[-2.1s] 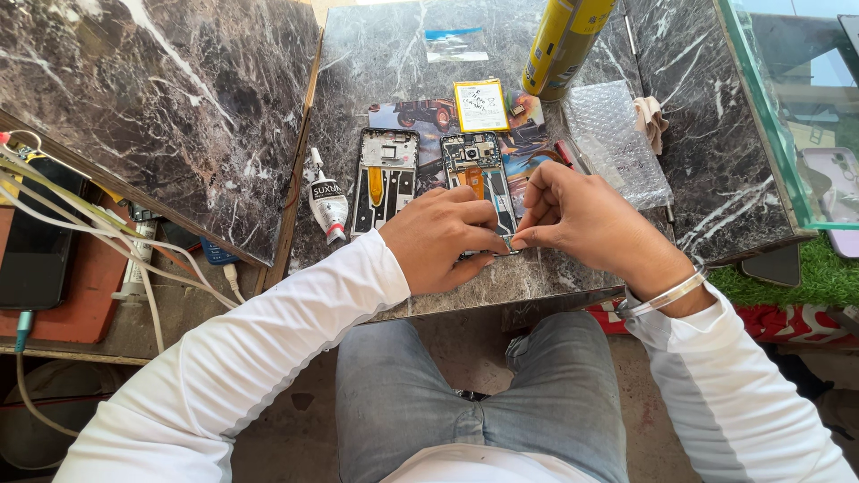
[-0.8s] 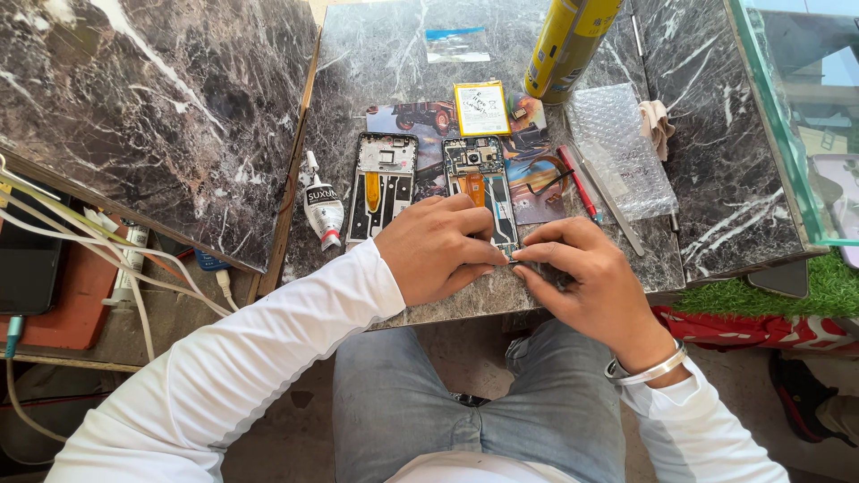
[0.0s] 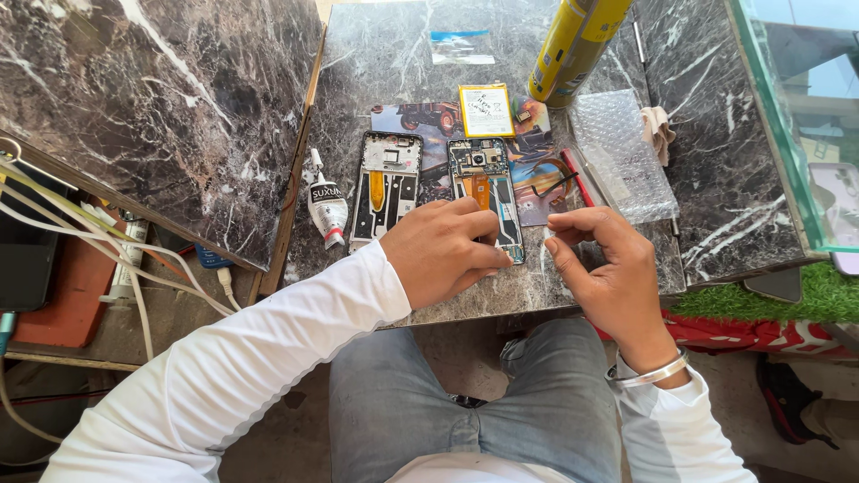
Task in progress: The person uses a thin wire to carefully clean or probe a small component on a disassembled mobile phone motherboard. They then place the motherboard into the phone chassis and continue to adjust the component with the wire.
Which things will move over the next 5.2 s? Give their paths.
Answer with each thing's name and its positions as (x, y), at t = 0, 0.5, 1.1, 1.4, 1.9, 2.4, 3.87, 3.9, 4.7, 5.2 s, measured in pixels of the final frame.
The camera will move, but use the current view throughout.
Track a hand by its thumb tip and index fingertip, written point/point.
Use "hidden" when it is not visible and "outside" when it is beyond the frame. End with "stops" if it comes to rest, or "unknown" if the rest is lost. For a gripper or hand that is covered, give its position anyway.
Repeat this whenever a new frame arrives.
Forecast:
right hand: (549, 242)/(556, 220) (530, 248)/(508, 228) (522, 243)/(522, 230) (522, 251)/(523, 237) (518, 249)/(523, 238) (511, 242)/(517, 230) (539, 254)/(533, 239) (539, 254)/(533, 240) (532, 263)/(537, 251) (533, 272)/(535, 261)

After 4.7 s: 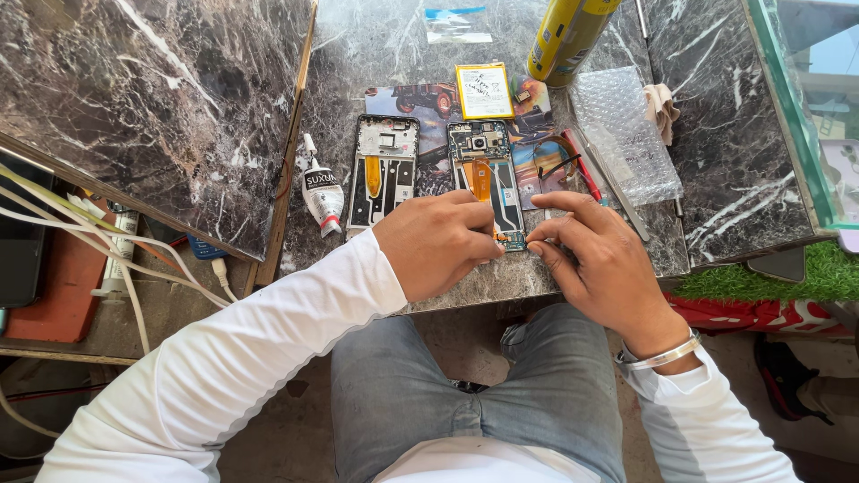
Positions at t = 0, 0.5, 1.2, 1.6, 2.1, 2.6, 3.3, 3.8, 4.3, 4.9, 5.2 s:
left hand: (477, 263)/(496, 255) (476, 265)/(496, 255) (480, 263)/(494, 255) (480, 264)/(492, 256) (481, 264)/(496, 255) (480, 265)/(497, 256) (482, 264)/(496, 254) (483, 262)/(498, 254) (484, 263)/(496, 234) (484, 263)/(496, 234) (491, 256)/(490, 240)
right hand: (533, 248)/(537, 236) (534, 257)/(536, 245) (535, 244)/(535, 231) (530, 240)/(527, 224) (524, 234)/(516, 216) (523, 237)/(522, 220) (531, 245)/(518, 227) (531, 246)/(521, 227) (526, 239)/(524, 217) stops

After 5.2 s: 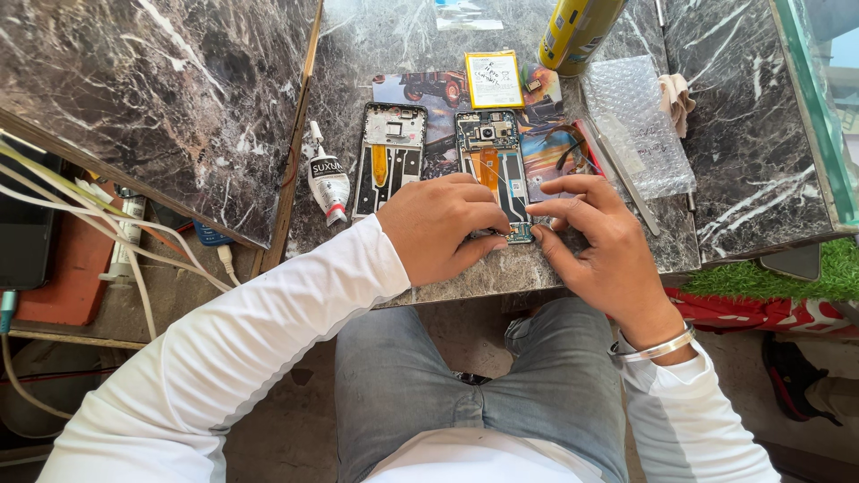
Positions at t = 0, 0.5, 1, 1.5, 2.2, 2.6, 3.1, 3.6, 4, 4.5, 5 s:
left hand: (497, 248)/(496, 232) (488, 235)/(486, 226) (483, 220)/(478, 206) (470, 222)/(472, 206) (468, 237)/(474, 226) (482, 258)/(487, 240) (488, 260)/(493, 245) stops
right hand: (537, 235)/(535, 208) (520, 244)/(520, 227) (514, 235)/(512, 218) (514, 234)/(511, 219) (519, 241)/(522, 226) (535, 257)/(535, 238) (528, 266)/(512, 245) (526, 263)/(513, 241) (527, 263)/(512, 239) (538, 261)/(513, 238) (535, 257)/(510, 233)

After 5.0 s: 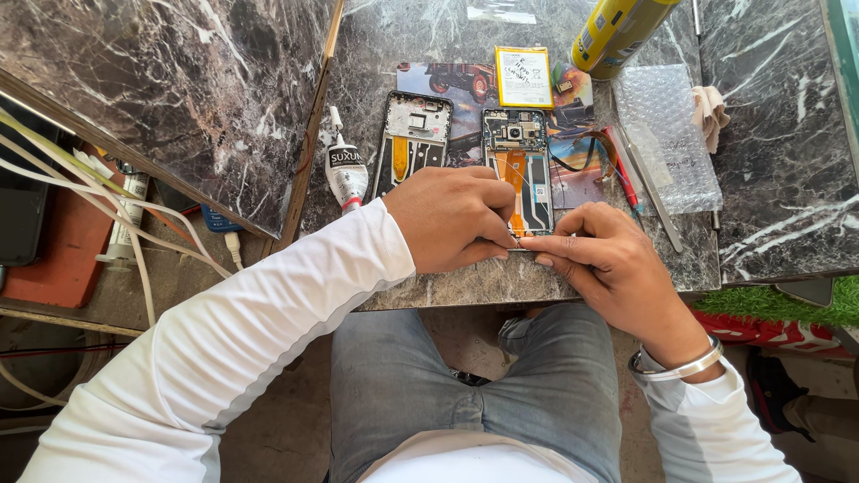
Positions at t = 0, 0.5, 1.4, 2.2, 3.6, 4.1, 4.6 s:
left hand: (502, 263)/(502, 250) (501, 262)/(502, 247) (500, 255)/(500, 242) (496, 255)/(506, 240) (486, 258)/(519, 250) stops
right hand: (546, 263)/(524, 237) (536, 264)/(524, 241) (533, 251)/(529, 226) (536, 253)/(550, 235) (550, 262)/(544, 240) (561, 243)/(547, 217) (567, 240)/(552, 222)

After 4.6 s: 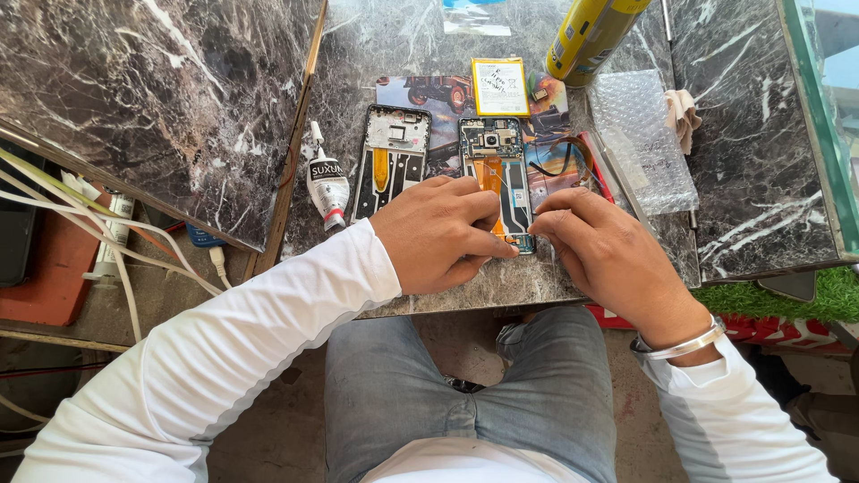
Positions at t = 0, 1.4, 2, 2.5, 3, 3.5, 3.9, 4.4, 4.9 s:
right hand: (552, 244)/(536, 227) (557, 247)/(529, 236) (551, 251)/(525, 240) (547, 251)/(523, 241) (544, 251)/(525, 238) (545, 252)/(525, 237) (547, 251)/(526, 239) (549, 251)/(524, 237) (553, 224)/(542, 200)

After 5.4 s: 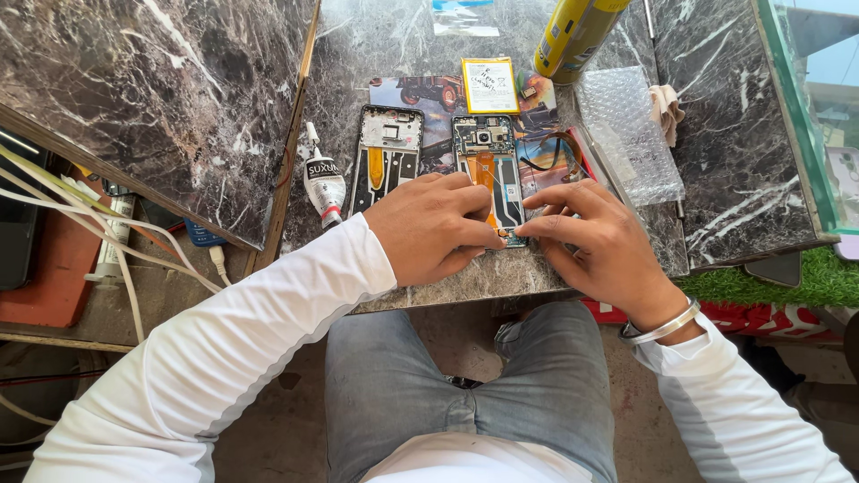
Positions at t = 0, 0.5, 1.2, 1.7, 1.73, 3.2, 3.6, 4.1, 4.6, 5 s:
left hand: (469, 258)/(495, 246) (467, 260)/(494, 245) (466, 257)/(499, 250) (478, 254)/(491, 240) (476, 256)/(489, 243) (474, 253)/(495, 230) (468, 252)/(491, 232) stops
right hand: (540, 241)/(523, 228) (533, 256)/(528, 243) (529, 259)/(528, 241) (534, 260)/(518, 240) (534, 261)/(517, 240) (523, 258)/(511, 241) stops

